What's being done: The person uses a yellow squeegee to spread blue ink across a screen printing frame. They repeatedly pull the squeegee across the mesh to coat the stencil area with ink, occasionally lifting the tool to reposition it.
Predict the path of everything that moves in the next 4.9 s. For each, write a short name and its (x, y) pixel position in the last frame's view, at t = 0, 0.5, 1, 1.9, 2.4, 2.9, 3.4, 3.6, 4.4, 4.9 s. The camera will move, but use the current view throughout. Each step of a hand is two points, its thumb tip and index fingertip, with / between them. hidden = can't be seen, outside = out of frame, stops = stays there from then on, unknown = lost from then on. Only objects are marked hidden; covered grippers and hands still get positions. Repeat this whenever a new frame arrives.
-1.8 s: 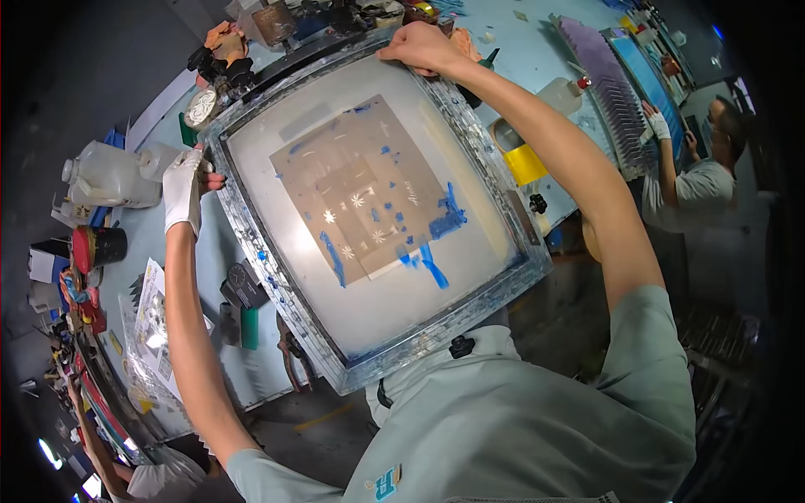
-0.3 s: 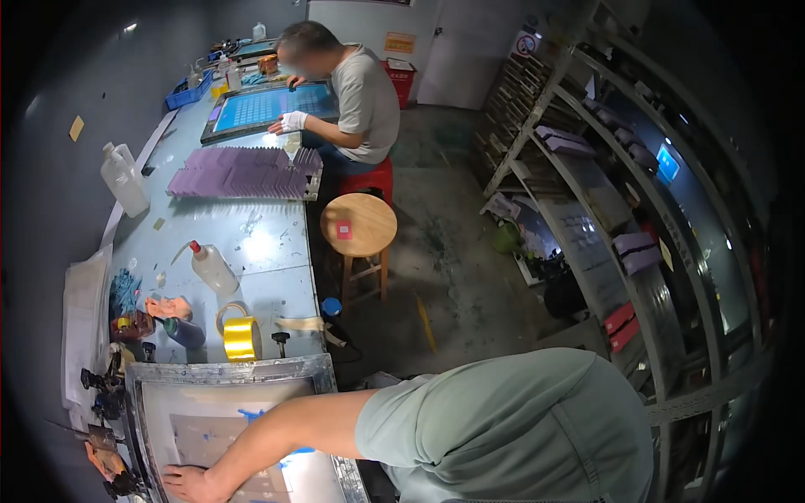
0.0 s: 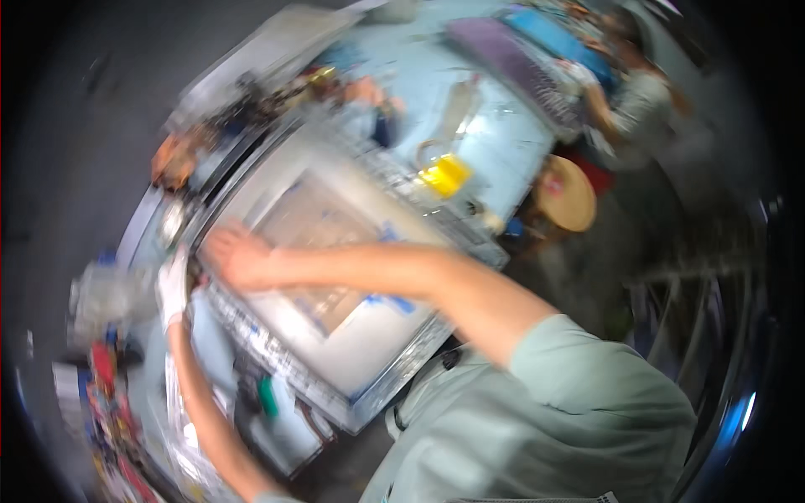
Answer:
yellow tape roll: (444, 174) (444, 174) (444, 174) (443, 187) (434, 229) (427, 159) stops
flat metal blade: (447, 227) (447, 227) (447, 227) (447, 227) (447, 227) (447, 227) (454, 225) (438, 196) (378, 160) hidden
clear tape strip: hidden hidden hidden hidden (387, 261) (313, 287) (299, 284) (297, 298) (286, 284) (269, 325)
left hand: (177, 242)/(191, 258) (176, 259)/(169, 257) (190, 251)/(168, 240) (172, 245)/(157, 235) (374, 272)/(368, 283) (225, 393)/(229, 402) (228, 392)/(231, 404) (228, 400)/(231, 412) (220, 396)/(223, 410) (218, 444)/(225, 454)
right hand: (225, 276)/(212, 250) (219, 272)/(204, 253) (388, 149)/(380, 130) (418, 180)/(405, 184) (403, 221)/(392, 212) (401, 151)/(410, 145) (446, 212)/(464, 206) (412, 183)/(430, 177) (360, 156)/(378, 147) (344, 181)/(341, 178)

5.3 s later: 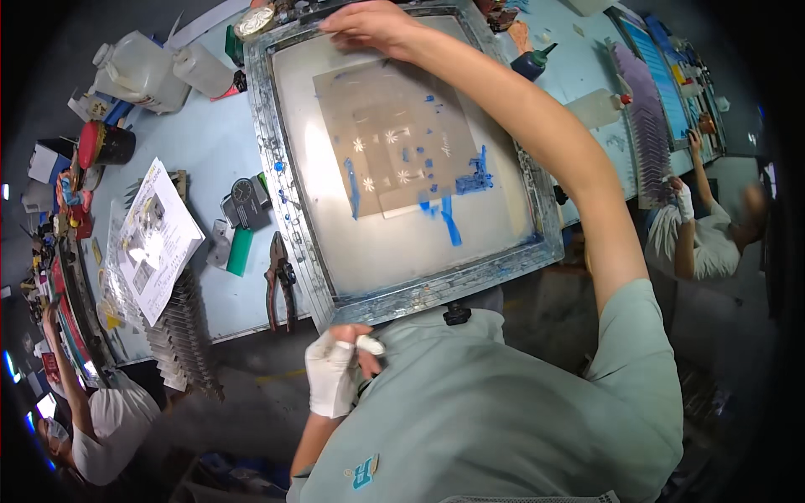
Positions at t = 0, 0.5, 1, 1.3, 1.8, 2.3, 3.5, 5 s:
yellow tape roll: (551, 133) (551, 133) (551, 133) (551, 133) (551, 133) (551, 133) (551, 133) (540, 222)
clear tape strip: (330, 174) (314, 183) (319, 183) (317, 186) (317, 186) (317, 187) (310, 197) (325, 165)
left hand: (346, 328)/(366, 330) (371, 326)/(389, 328) (372, 324)/(390, 326) (372, 324)/(390, 329) (374, 324)/(391, 328) (373, 324)/(391, 326) (389, 85)/(382, 51) (423, 245)/(412, 256)
right hand: (325, 25)/(323, 27) (294, 52)/(298, 49) (297, 50)/(302, 47) (306, 51)/(310, 48) (307, 66)/(309, 43) (309, 105)/(298, 48) (535, 131)/(534, 100) (539, 213)/(525, 192)

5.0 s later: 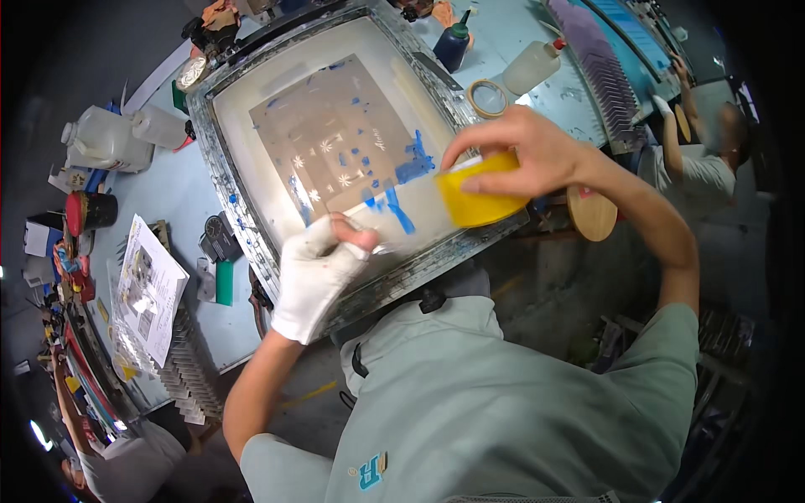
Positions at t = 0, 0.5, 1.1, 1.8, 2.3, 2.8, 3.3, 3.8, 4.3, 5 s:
yellow tape roll: (483, 189) (497, 113) stops
flat metal blade: (436, 70) (433, 72) (483, 135) (494, 168) (499, 173) stops
clear tape strip: (409, 216) (373, 169) (378, 173) (381, 184) (324, 125) (298, 62) (300, 66) (305, 63) (304, 59) (308, 13)
left hand: (366, 238)/(358, 252) (290, 223)/(280, 233) (290, 220)/(280, 229) (292, 219)/(281, 228) (253, 168)/(239, 179) (238, 104)/(226, 112) (242, 106)/(229, 115) (255, 103)/(233, 117) (261, 97)/(223, 110) (257, 10)/(245, 32)
right hand: (477, 180)/(458, 163) (448, 75)/(464, 85) (469, 125)/(490, 124) (491, 167)/(516, 166) (417, 105)/(418, 94) (361, 34)/(381, 38) (361, 37)/(387, 40) (360, 39)/(387, 41) (354, 37)/(381, 41) (360, 25)/(378, 33)

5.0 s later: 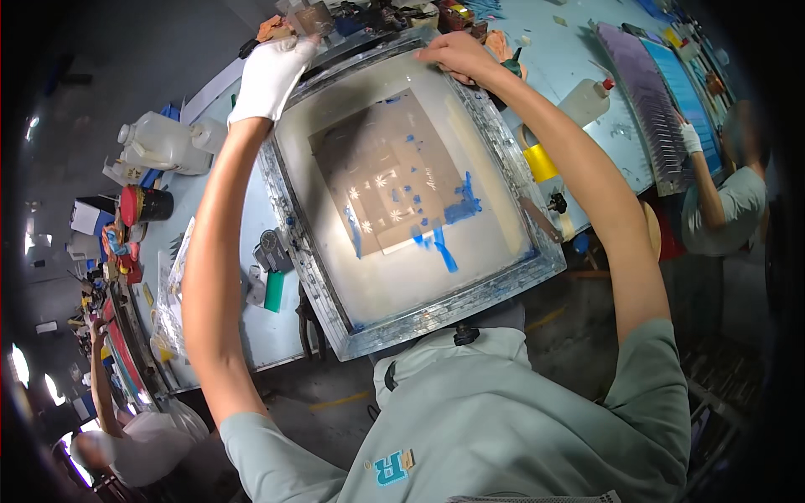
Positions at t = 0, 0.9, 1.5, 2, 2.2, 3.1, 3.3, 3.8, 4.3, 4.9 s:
clear tape strip: (365, 44) (355, 75) (228, 239) (242, 290) (242, 297) (247, 309) (246, 309) (246, 312) (247, 313) (249, 307)
left hand: (314, 41)/(303, 60) (262, 106)/(268, 127) (158, 403)/(162, 384) (177, 461)/(184, 447) (176, 464)/(183, 450) (194, 451)/(197, 449) (195, 452)/(199, 449) (195, 446)/(201, 443) (200, 437)/(204, 442) (204, 430)/(207, 438)
right hand: (415, 57)/(433, 66) (454, 53)/(465, 63) (325, 105)/(333, 104) (330, 89)/(337, 86) (331, 89)/(338, 86) (330, 88)/(335, 82) (329, 88)/(333, 85) (324, 95)/(334, 95) (327, 92)/(334, 95) (307, 108)/(299, 101)

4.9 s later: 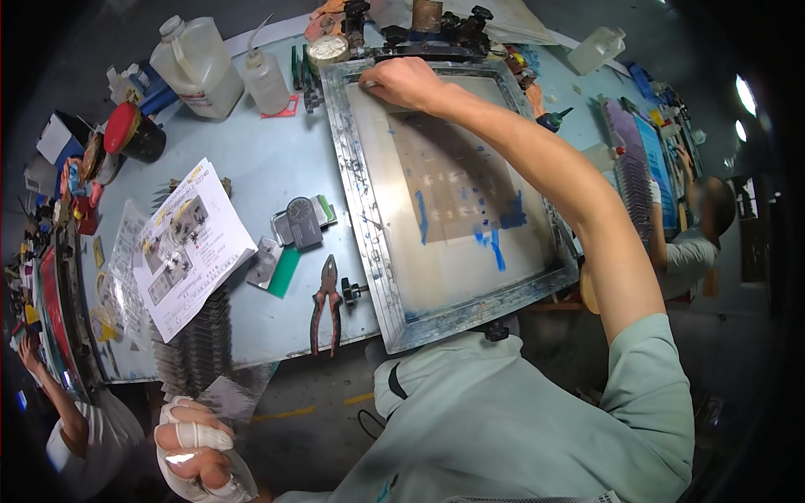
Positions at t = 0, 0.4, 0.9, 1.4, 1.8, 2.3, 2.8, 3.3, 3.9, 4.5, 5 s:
clear tape strip: (296, 277) (296, 277) (315, 288) (378, 324) (382, 329) (359, 361) (386, 423) (484, 346) (501, 294) (466, 149) (436, 100)
left hand: (220, 453)/(218, 464) (219, 449)/(220, 457) (207, 469)/(208, 470) outside/(235, 490) outside/(256, 499) outside/(297, 494) outside (491, 500)/(437, 487) (400, 332)/(387, 346) (374, 141)/(356, 154) (370, 103)/(352, 101)
right hand: (374, 89)/(365, 79) (375, 87)/(368, 80) (388, 125)/(387, 116) (465, 301)/(457, 291) (453, 315)/(451, 307) (452, 313)/(447, 306) (398, 334)/(380, 374) (508, 280)/(501, 285) (568, 248)/(565, 248) (542, 144)/(539, 150) (497, 99)/(499, 104)

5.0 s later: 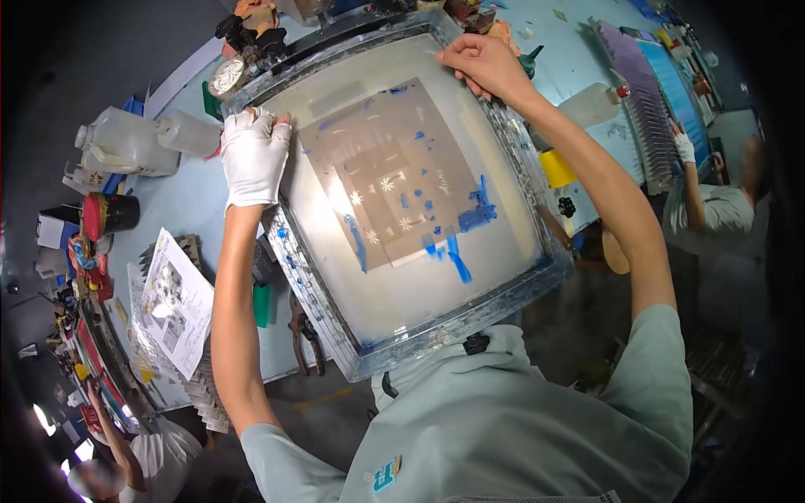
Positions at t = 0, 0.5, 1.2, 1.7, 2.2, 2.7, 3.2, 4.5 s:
clear tape strip: (361, 86) (362, 85) (365, 85) (357, 82) (362, 84) (362, 85) (364, 80) (360, 65)
left hand: (286, 118)/(271, 121) (290, 122)/(274, 120) (291, 122)/(274, 120) (272, 118)/(263, 123) (287, 122)/(272, 128) (290, 122)/(273, 129) (300, 116)/(275, 127) (280, 95)/(286, 78)

